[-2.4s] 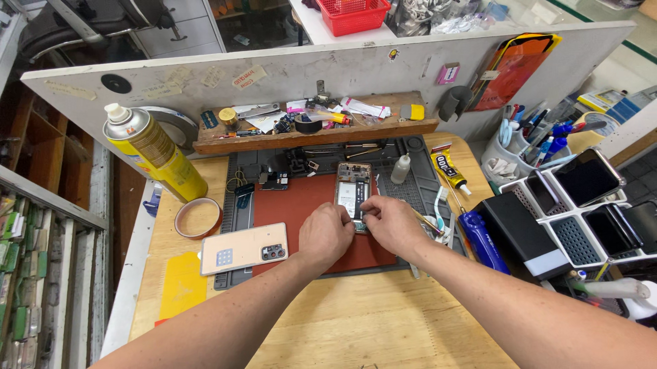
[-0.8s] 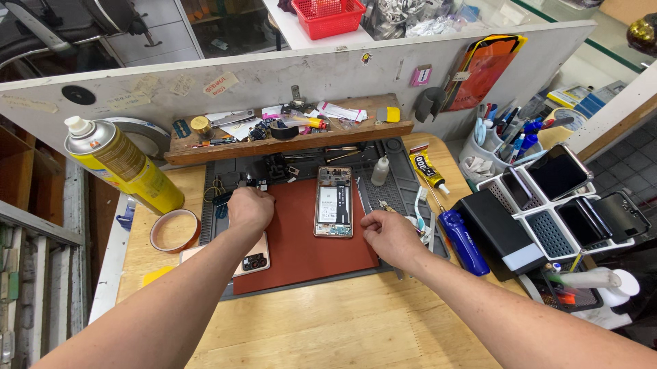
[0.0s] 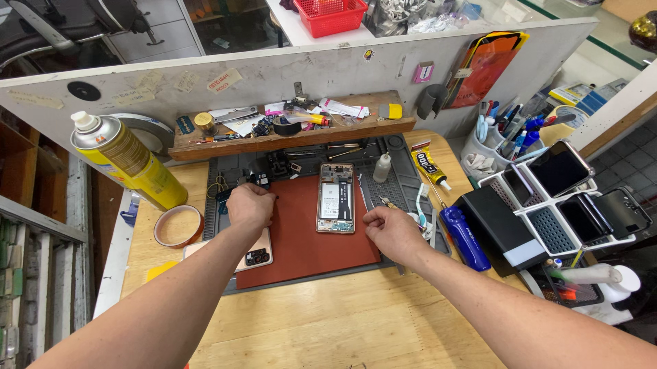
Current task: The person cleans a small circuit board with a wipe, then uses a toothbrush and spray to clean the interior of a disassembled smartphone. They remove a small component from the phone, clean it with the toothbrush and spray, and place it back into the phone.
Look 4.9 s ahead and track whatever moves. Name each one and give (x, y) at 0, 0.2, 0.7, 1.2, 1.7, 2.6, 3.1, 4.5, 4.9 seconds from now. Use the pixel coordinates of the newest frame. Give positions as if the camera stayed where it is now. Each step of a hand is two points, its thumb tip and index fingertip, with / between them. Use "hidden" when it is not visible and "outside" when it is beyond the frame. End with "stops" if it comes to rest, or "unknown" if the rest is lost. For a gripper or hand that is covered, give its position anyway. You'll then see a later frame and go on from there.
metal tweezers: (400, 270) (400, 270) (400, 270) (400, 270) (386, 236) (379, 212) (371, 222) stops
left hand: (272, 195)/(268, 199) (273, 196)/(267, 199) (271, 198)/(267, 198) (270, 196)/(268, 197) (330, 228)/(325, 216) (330, 228)/(333, 226) (329, 228)/(334, 225) (335, 233)/(332, 224) (334, 234)/(330, 226)
right hand: (367, 230)/(366, 221) (367, 229)/(366, 221) (368, 230)/(366, 221) (369, 229)/(366, 222) (383, 226)/(386, 218) (384, 223)/(385, 211) (376, 226)/(377, 223) (376, 228)/(377, 226) (376, 231)/(376, 232)

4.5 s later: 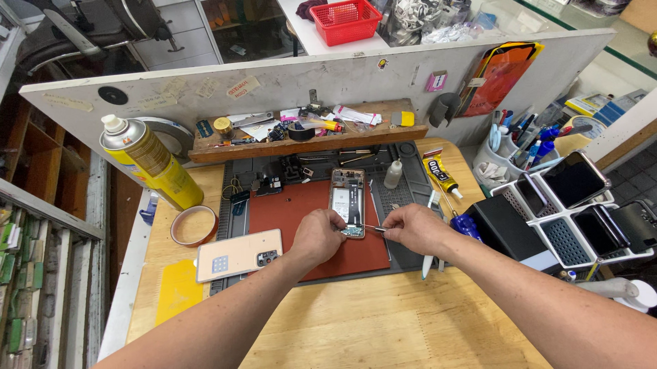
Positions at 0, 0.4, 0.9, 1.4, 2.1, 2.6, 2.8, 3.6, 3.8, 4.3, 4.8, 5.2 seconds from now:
metal tweezers: (379, 229) (379, 230) (380, 236) (370, 232) (360, 233) (368, 228) (371, 226) (386, 217) (389, 218) (407, 267) stops
left hand: (344, 238)/(342, 229) (343, 239)/(340, 231) (342, 240)/(339, 233) (342, 239)/(343, 231) (342, 235)/(341, 230) (342, 234)/(342, 231) (342, 234)/(344, 231) (347, 235)/(340, 230) (346, 235)/(339, 232) (348, 230)/(343, 227) (356, 228)/(345, 222) (358, 230)/(346, 225)
right hand: (385, 235)/(386, 232) (385, 237)/(385, 239) (385, 240)/(387, 243) (375, 237)/(374, 239) (365, 239)/(367, 240) (356, 238)/(360, 239) (355, 240)/(358, 241) (389, 224)/(393, 217) (392, 230)/(395, 225) (367, 222)/(363, 220) (372, 210)/(364, 216) (375, 207)/(370, 214)

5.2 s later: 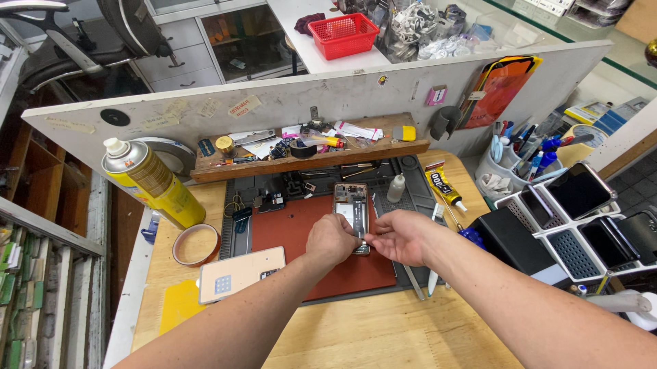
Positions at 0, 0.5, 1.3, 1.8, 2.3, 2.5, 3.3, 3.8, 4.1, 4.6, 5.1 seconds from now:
metal tweezers: (412, 279) (412, 279) (412, 279) (412, 279) (412, 279) (412, 279) (390, 229) (374, 242) (372, 244) stops
left hand: (361, 243)/(349, 238) (358, 242)/(348, 239) (347, 254)/(341, 250) (344, 253)/(335, 245) (347, 251)/(339, 244) (348, 248)/(346, 242) (346, 241)/(344, 242) (344, 240)/(342, 241) (345, 241)/(342, 242) (345, 242)/(343, 243) (349, 247)/(344, 245)
right hand: (378, 219)/(373, 227) (376, 221)/(372, 230) (364, 234)/(360, 225) (354, 253)/(346, 244) (357, 254)/(352, 241) (370, 227)/(367, 218) (396, 234)/(400, 232) (382, 243)/(377, 247) (380, 245)/(373, 245) stops

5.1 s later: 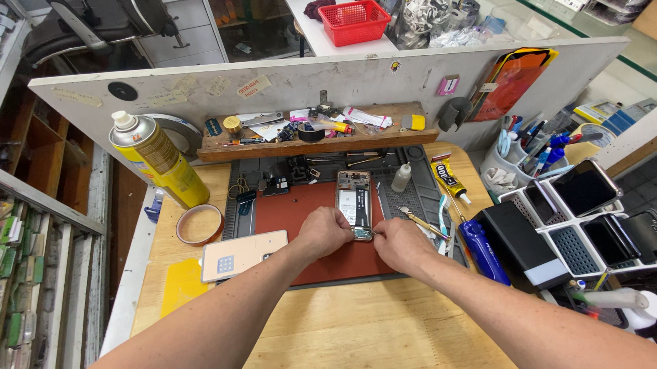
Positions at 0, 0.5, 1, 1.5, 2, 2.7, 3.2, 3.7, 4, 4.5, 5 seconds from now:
metal tweezers: (373, 233) (373, 232) (373, 230) (372, 233) (372, 232) (374, 232) (373, 231) (377, 227) (380, 229) (406, 226) (395, 187)
left hand: (350, 236)/(345, 234) (352, 239)/(345, 233) (352, 236)/(345, 232) (355, 232)/(344, 232) (356, 232)/(344, 233) (354, 232)/(344, 233) (351, 233)/(344, 233) (347, 239)/(347, 234) (347, 236)/(347, 232) (341, 227)/(338, 223) (338, 217)/(335, 220)
right hand: (377, 236)/(373, 236) (377, 235)/(375, 234) (378, 233)/(377, 235) (376, 237)/(377, 241) (372, 237)/(380, 242) (377, 236)/(376, 240) (374, 236)/(377, 237) (378, 228)/(378, 233) (377, 232)/(378, 230) (408, 209)/(393, 203) (384, 208)/(382, 220)

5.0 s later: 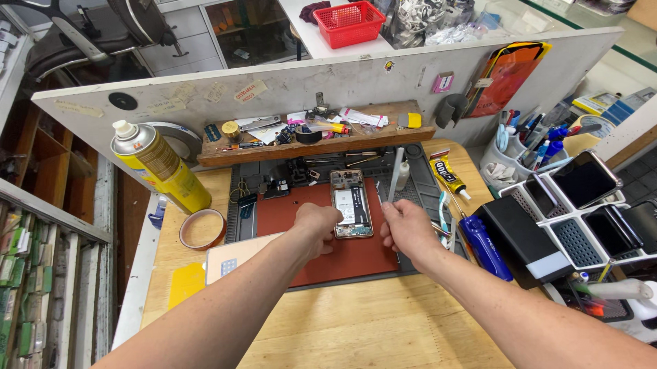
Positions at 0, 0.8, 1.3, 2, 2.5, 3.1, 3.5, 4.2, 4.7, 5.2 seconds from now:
metal tweezers: (393, 184) (382, 205) (380, 210) (375, 272) (374, 267) (412, 205) (425, 211) (412, 210) (410, 211) (404, 197)
left hand: (340, 217)/(336, 220) (343, 232)/(335, 232) (343, 233)/(341, 232) (343, 232)/(342, 230) (342, 232)/(344, 230) (344, 228)/(345, 225) (358, 227)/(371, 208) (354, 211)/(352, 212) (352, 212)/(350, 214) (358, 224)/(357, 219)
right hand: (385, 207)/(383, 219) (358, 220)/(362, 218) (359, 225)/(363, 221) (368, 258)/(350, 249) (372, 257)/(349, 244) (386, 206)/(382, 208) (397, 211)/(394, 212) (386, 213)/(382, 218) (383, 216)/(378, 216) (381, 209)/(379, 212)

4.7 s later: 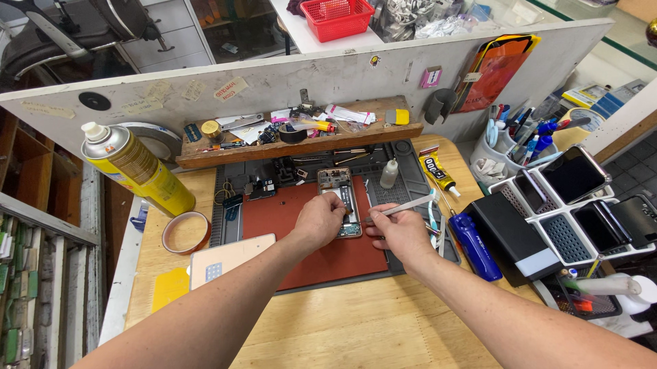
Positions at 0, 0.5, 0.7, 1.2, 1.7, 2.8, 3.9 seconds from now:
metal tweezers: (400, 208) (395, 194) (391, 195) (390, 195) (395, 207) hidden hidden
small circuit board with black flex cable: (351, 229) (354, 228) (353, 228) (352, 228) (349, 220) (338, 204) (332, 210)
left hand: (342, 210)/(341, 212) (349, 222)/(348, 217) (345, 218)/(348, 215) (341, 223)/(347, 214) (336, 217)/(339, 197) (334, 210)/(335, 205) (324, 204)/(325, 204)
right hand: (374, 214)/(369, 213) (371, 206)/(370, 209) (373, 203)/(370, 208) (373, 205)/(371, 212) (386, 218)/(391, 225) (353, 188)/(354, 185) (344, 192)/(350, 196)

